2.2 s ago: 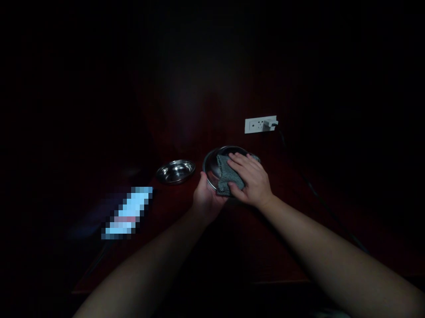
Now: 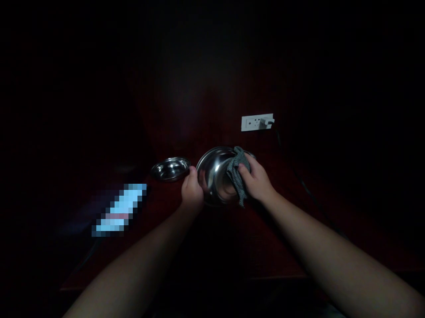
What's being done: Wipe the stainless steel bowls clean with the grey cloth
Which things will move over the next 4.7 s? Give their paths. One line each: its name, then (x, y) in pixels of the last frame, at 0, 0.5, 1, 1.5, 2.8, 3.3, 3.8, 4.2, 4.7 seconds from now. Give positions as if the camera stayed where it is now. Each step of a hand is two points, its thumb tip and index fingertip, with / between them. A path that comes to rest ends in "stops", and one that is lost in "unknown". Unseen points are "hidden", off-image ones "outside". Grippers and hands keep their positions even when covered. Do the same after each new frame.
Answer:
left hand: (192, 167)/(198, 165) (194, 166)/(200, 166) (196, 166)/(207, 170) (209, 173)/(212, 167) (207, 170)/(212, 166) (207, 170)/(212, 167) (207, 170)/(212, 167) (206, 172)/(210, 172) (204, 172)/(208, 174)

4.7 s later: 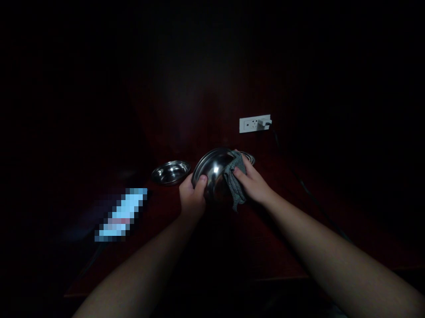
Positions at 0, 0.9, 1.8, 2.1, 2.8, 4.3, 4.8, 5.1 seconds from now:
grey cloth: (235, 178) (236, 178) (239, 179) (239, 179) (240, 181) (244, 176) stops
left hand: (204, 175)/(207, 177) (205, 175)/(209, 177) (205, 175)/(210, 178) (205, 175)/(210, 177) (205, 175)/(209, 180) (215, 178)/(214, 172) (216, 177)/(214, 170) (217, 177)/(215, 168)
right hand: (233, 168)/(234, 151) (233, 170)/(234, 154) (233, 174)/(243, 157) (234, 173)/(238, 155) (234, 173)/(238, 154) (241, 163)/(247, 155) (240, 163)/(246, 157) (239, 164)/(244, 157)

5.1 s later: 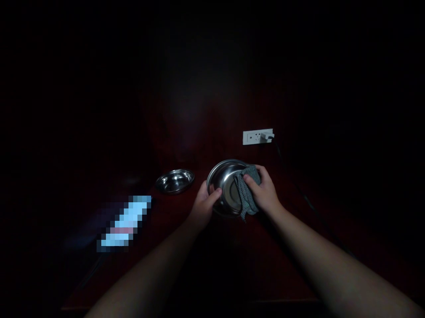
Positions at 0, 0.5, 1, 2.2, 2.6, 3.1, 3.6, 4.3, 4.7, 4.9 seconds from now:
left hand: (223, 188)/(220, 179) (222, 189)/(222, 182) (226, 196)/(223, 177) (221, 191)/(218, 178) (220, 189)/(219, 178) (216, 189)/(217, 181) (224, 200)/(222, 180) (221, 195)/(218, 179) stops
right hand: (244, 176)/(249, 168) (241, 178)/(244, 170) (249, 172)/(251, 170) (251, 173)/(246, 168) (248, 174)/(244, 166) (251, 172)/(247, 166) (256, 169)/(258, 168) (248, 174)/(249, 168) stops

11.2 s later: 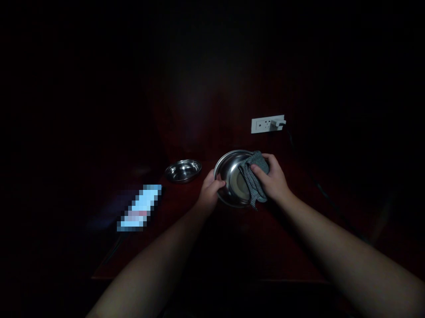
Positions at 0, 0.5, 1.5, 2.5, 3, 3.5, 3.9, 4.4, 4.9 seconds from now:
left hand: (226, 182)/(226, 171) (237, 184)/(231, 167) (235, 181)/(228, 167) stops
right hand: (251, 167)/(257, 158) (259, 160)/(264, 157) (257, 162)/(263, 156) (254, 164)/(261, 156) stops

